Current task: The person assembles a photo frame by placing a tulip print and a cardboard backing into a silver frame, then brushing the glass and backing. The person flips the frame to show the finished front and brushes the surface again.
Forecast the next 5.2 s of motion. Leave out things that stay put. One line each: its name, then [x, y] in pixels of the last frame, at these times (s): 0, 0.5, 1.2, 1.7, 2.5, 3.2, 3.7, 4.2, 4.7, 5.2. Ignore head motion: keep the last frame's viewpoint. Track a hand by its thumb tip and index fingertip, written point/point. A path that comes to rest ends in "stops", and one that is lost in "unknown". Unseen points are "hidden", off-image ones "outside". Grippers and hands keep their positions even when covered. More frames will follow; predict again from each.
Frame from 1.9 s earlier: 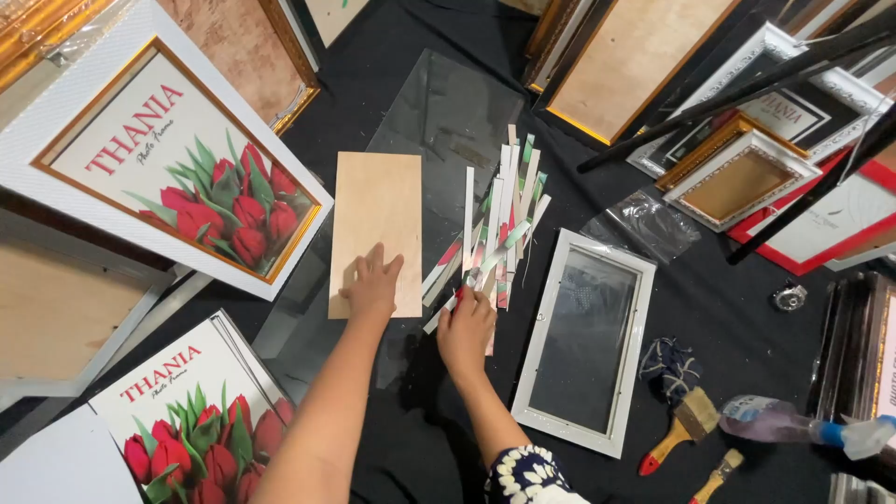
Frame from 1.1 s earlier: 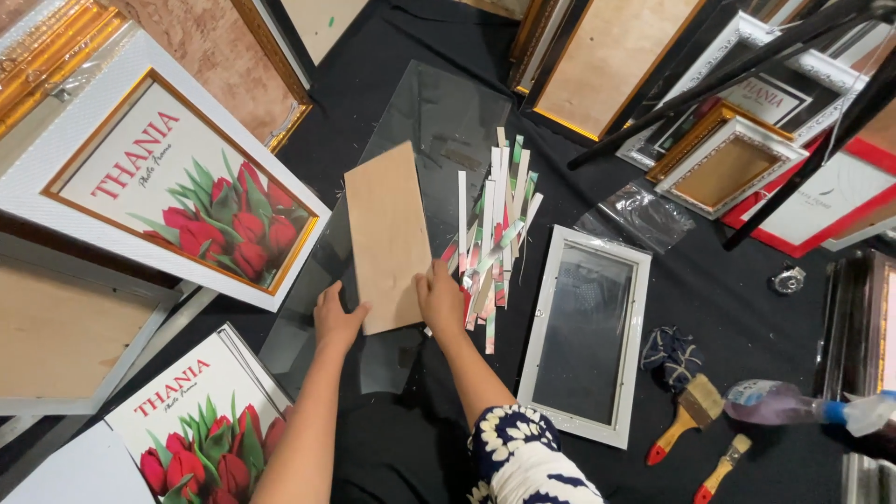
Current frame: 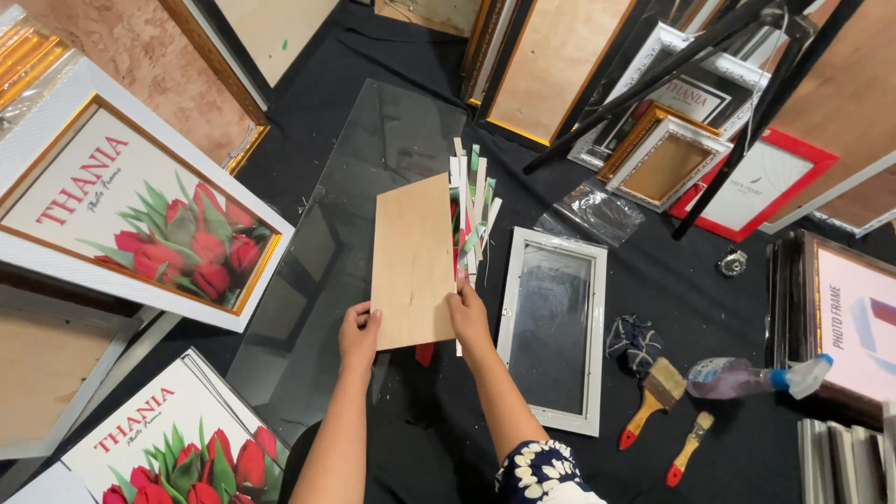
light plywood backing board: [413, 262] [365, 261] [345, 258] stops
tulip print card with brown back: [455, 231] [434, 258] [440, 278] [513, 312] [547, 345] [520, 359] [524, 374] [570, 352] [512, 330] [460, 315]
left hand: [380, 310]/[373, 306] [329, 318]/[325, 315] [363, 331]/[331, 322] [398, 347]/[384, 327] [473, 396]/[476, 357] [481, 364]/[488, 353] [507, 362]/[507, 352] [489, 378]/[477, 362] [478, 356]/[476, 341] [425, 333]/[425, 319]
right hand: [450, 296]/[445, 291] [461, 280]/[465, 273] [478, 299]/[478, 290] [552, 346]/[555, 336] [592, 394]/[593, 384] [577, 373]/[559, 387] [578, 376]/[616, 341] [610, 380]/[613, 376] [618, 375]/[614, 383] [651, 409]/[665, 404]

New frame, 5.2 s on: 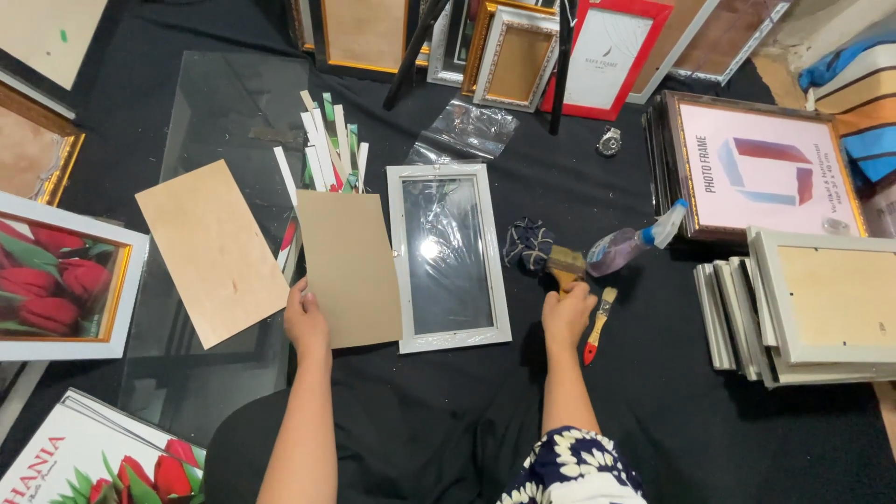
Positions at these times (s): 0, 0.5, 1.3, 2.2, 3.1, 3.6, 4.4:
wide paintbrush with red-tipped handle: [566, 274] [493, 282] [502, 274] [425, 265] [497, 186] [418, 199] [463, 270]
left hand: [306, 296]/[307, 282] [313, 298]/[296, 284] [423, 336]/[386, 294] [398, 315]/[389, 283] stops
right hand: [556, 299]/[568, 292] [493, 272]/[500, 279] [507, 269]/[510, 269] [435, 250]/[439, 245] [492, 180]/[496, 178] [422, 193]/[426, 187] [470, 268]/[472, 262]

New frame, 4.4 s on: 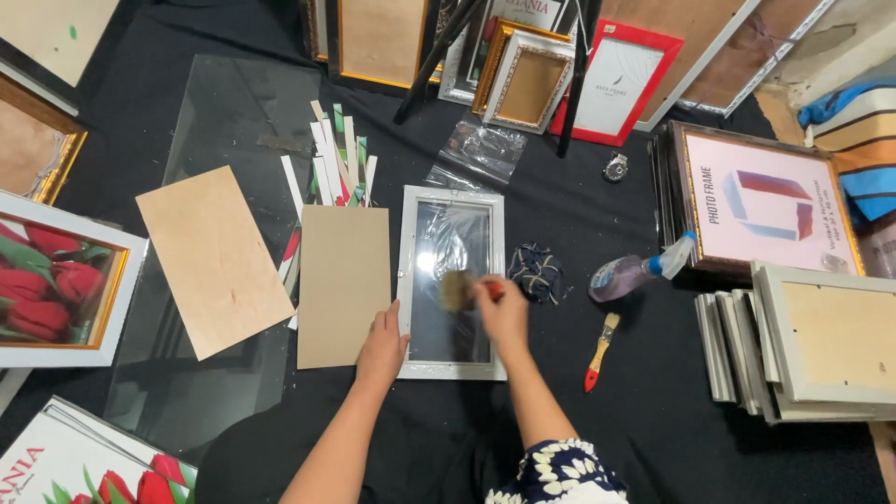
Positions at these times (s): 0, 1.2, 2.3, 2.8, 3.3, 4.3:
wide paintbrush with red-tipped handle: [469, 290] [505, 320] [497, 191] [447, 260] [493, 309] [509, 240]
left hand: [406, 335]/[394, 303] [389, 346]/[386, 318] [403, 345]/[400, 306] [404, 346]/[398, 306] [401, 348]/[390, 308] [411, 362]/[400, 316]
right hand: [478, 289]/[480, 284] [504, 320]/[505, 318] [496, 190]/[500, 185] [457, 250]/[461, 248] [499, 306]/[500, 303] [516, 236]/[518, 234]

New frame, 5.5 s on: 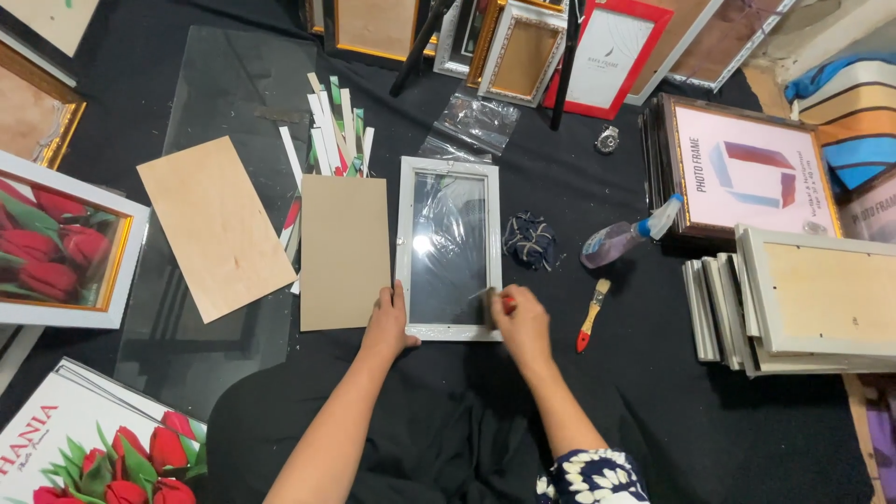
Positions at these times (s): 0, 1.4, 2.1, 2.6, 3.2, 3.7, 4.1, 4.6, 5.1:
tulip print card with brown back: [346, 251] [345, 251] [424, 209] [456, 255] stops
wide paintbrush with red-tipped handle: [497, 304] [560, 256] [550, 284] stops
left hand: [418, 344]/[396, 284] [336, 301]/[293, 288] [385, 266]/[375, 253] [415, 310]/[400, 284] [408, 319]/[395, 287] [408, 317]/[395, 285] [407, 317]/[394, 286] [401, 293]/[381, 272] [385, 266]/[367, 243]
right hand: [496, 300]/[499, 299] [530, 285]/[542, 267] [492, 281]/[499, 277] [480, 299]/[497, 281] [486, 303]/[496, 275] [486, 302]/[495, 275] [486, 300]/[495, 274] [490, 285]/[505, 270] [516, 170]/[508, 169]

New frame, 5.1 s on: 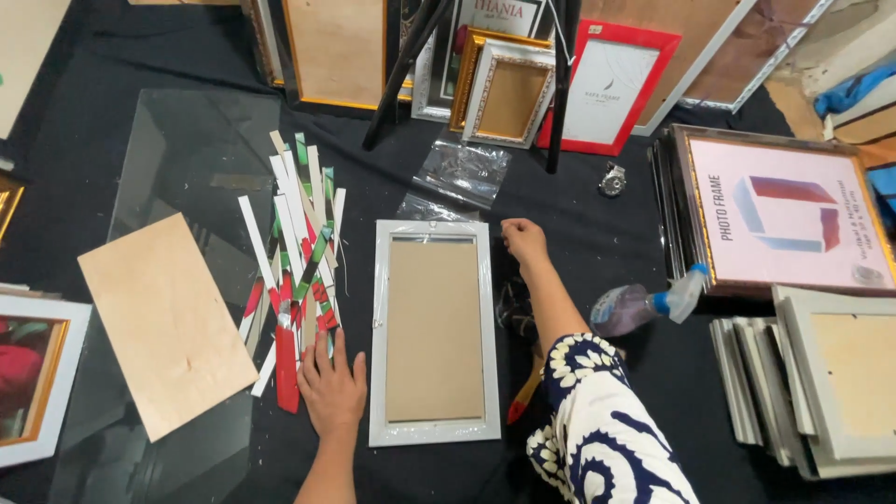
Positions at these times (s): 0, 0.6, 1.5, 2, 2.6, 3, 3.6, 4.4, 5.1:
light plywood backing board: [167, 325] [167, 325] [167, 325] [167, 325] [167, 325] [167, 325] [186, 310] [319, 314] [447, 296]
clear plastic sheet: [456, 179] [449, 181] [439, 343] [437, 352] [436, 359] [420, 344] stops
left hand: [361, 356]/[338, 331] [361, 356]/[340, 332] [358, 352]/[342, 333] [412, 448]/[421, 403] [361, 384]/[354, 366] [169, 404]/[144, 421] [179, 400]/[171, 416] [206, 392]/[187, 390] [402, 396]/[390, 354]
right hand: [508, 228]/[499, 227] [483, 177]/[480, 180] [470, 426]/[459, 417] [463, 440]/[455, 400] [462, 408]/[461, 404] [346, 409]/[346, 401] [242, 362]/[261, 359] [400, 377]/[397, 366] [486, 372]/[492, 349]

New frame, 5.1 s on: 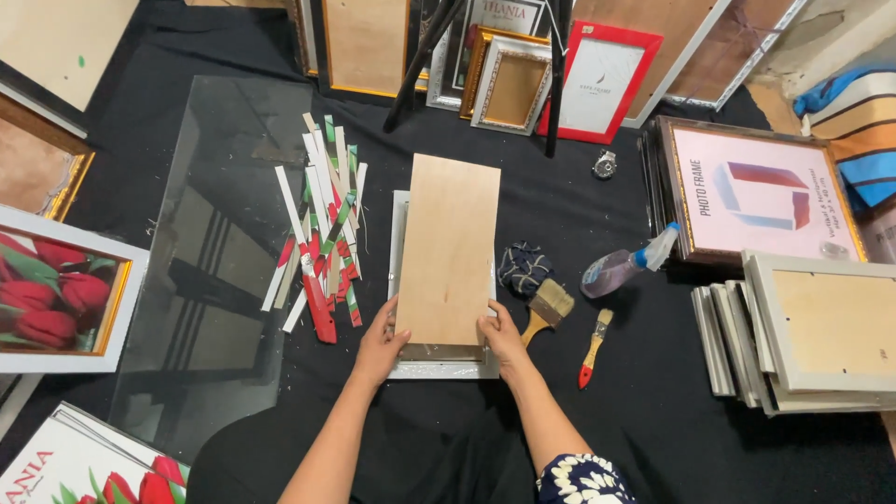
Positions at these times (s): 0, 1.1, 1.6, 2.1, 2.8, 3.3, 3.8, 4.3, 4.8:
light plywood backing board: [448, 252] [462, 238] [447, 261] [441, 279] stops
left hand: [407, 332]/[397, 298] [421, 382]/[428, 341] [428, 362]/[431, 356] [422, 370]/[439, 349] [429, 373]/[421, 327] [407, 342]/[391, 308] [400, 338]/[395, 310] stops
right hand: [481, 319]/[487, 303] [490, 295]/[487, 289] [483, 309]/[479, 305] [478, 321]/[479, 319] [474, 326]/[486, 312] [477, 324]/[484, 310] [476, 325]/[482, 308] [477, 326]/[481, 305] [472, 328]/[479, 298]

